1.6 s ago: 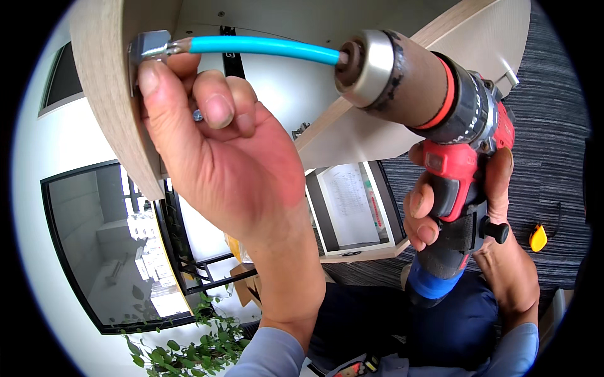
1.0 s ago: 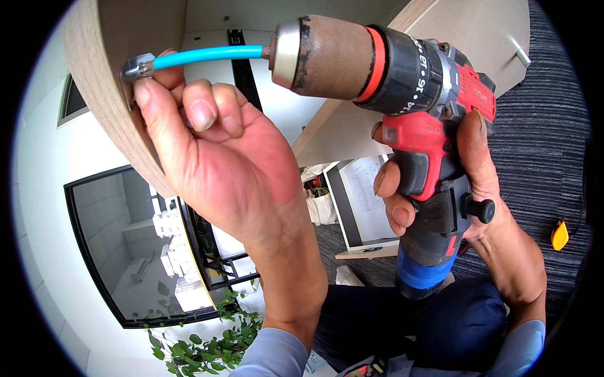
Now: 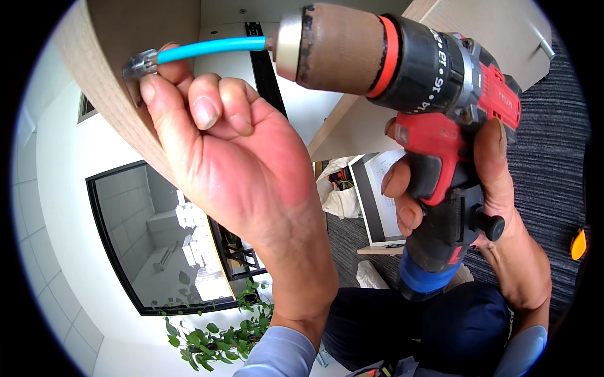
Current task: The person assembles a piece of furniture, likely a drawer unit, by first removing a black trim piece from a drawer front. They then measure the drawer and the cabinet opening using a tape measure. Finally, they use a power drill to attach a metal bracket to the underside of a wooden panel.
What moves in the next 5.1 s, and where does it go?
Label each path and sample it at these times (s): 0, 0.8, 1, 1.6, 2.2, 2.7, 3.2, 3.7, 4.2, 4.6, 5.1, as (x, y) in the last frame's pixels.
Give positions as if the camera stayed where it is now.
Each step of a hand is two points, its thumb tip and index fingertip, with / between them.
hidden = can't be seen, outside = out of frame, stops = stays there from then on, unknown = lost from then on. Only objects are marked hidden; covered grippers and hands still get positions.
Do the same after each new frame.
red and black cordless drill: (442, 115) (439, 121) (442, 117) (469, 123) (517, 170) (575, 216) hidden hidden (560, 272) (571, 231) (576, 253)
small metal bracket: (138, 68) (133, 74) (133, 69) (132, 69) (155, 74) (253, 48) (272, 62) (301, 77) (286, 86) (295, 88) (285, 95)
small silver screw: (140, 65) (141, 71) (145, 63) (168, 92) (212, 97) hidden hidden hidden hidden hidden hidden
left hand: (144, 94)/(158, 70) (137, 95)/(151, 77) (139, 94)/(150, 76) (141, 106)/(152, 67) (152, 100)/(168, 81) (244, 74)/(261, 56) (273, 93)/(288, 73) (299, 100)/(308, 81) (280, 106)/(305, 82) (293, 111)/(314, 86) (285, 112)/(303, 90)
right hand: (509, 105)/(385, 121) (509, 117)/(386, 130) (512, 117)/(389, 128) (547, 157)/(414, 144) (494, 285)/(461, 195) (490, 325)/(533, 222) (475, 368)/(541, 303) unknown

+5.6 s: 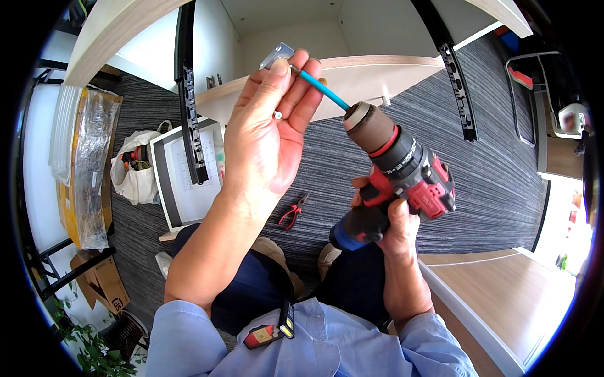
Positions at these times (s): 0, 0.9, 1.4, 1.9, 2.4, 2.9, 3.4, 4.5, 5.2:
red and black cordless drill: (398, 179) (406, 176) (447, 180) (476, 183) (453, 272) (326, 269) (316, 250) (420, 262) (369, 171)
small metal bracket: (277, 55) (283, 44) (307, 40) outside hidden hidden hidden (335, 104) (324, 171)
small silver screw: hidden hidden (302, 37) (334, 33) (399, 24) hidden hidden (381, 97) hidden
left hand: (277, 67)/(286, 64) (278, 58)/(287, 53) (275, 59)/(295, 48) outside outside outside outside (329, 100)/(341, 104) (321, 169)/(323, 173)
right hand: (401, 208)/(374, 166) (390, 219)/(359, 167) (437, 203)/(365, 161) (447, 195)/(380, 160) (451, 188)/(399, 157) (457, 177)/(411, 154) (458, 175)/(407, 154) (487, 206)/(426, 176) (377, 161)/(358, 166)

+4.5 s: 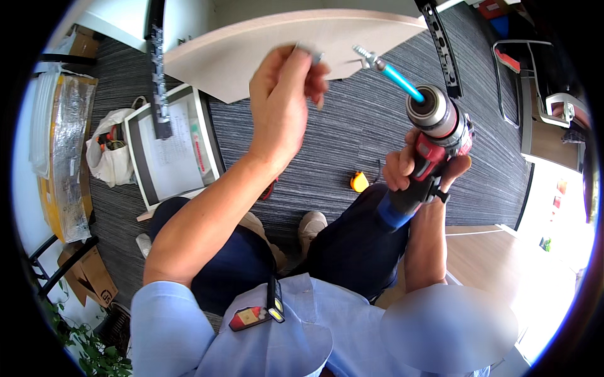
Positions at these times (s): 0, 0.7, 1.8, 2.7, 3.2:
red and black cordless drill: (432, 146) (348, 135) (305, 125) stops
small metal bracket: (310, 52) (302, 138) stops
yellow tape measure: (359, 182) (359, 182) (359, 182) (355, 163) hidden
left hand: (304, 51)/(317, 56) (299, 137)/(301, 141) (280, 136)/(280, 134) (307, 174)/(312, 142) (87, 190)/(89, 174)
right hand: (476, 168)/(409, 133) (357, 129)/(337, 134) (364, 150)/(366, 154) (310, 198)/(316, 112) unknown

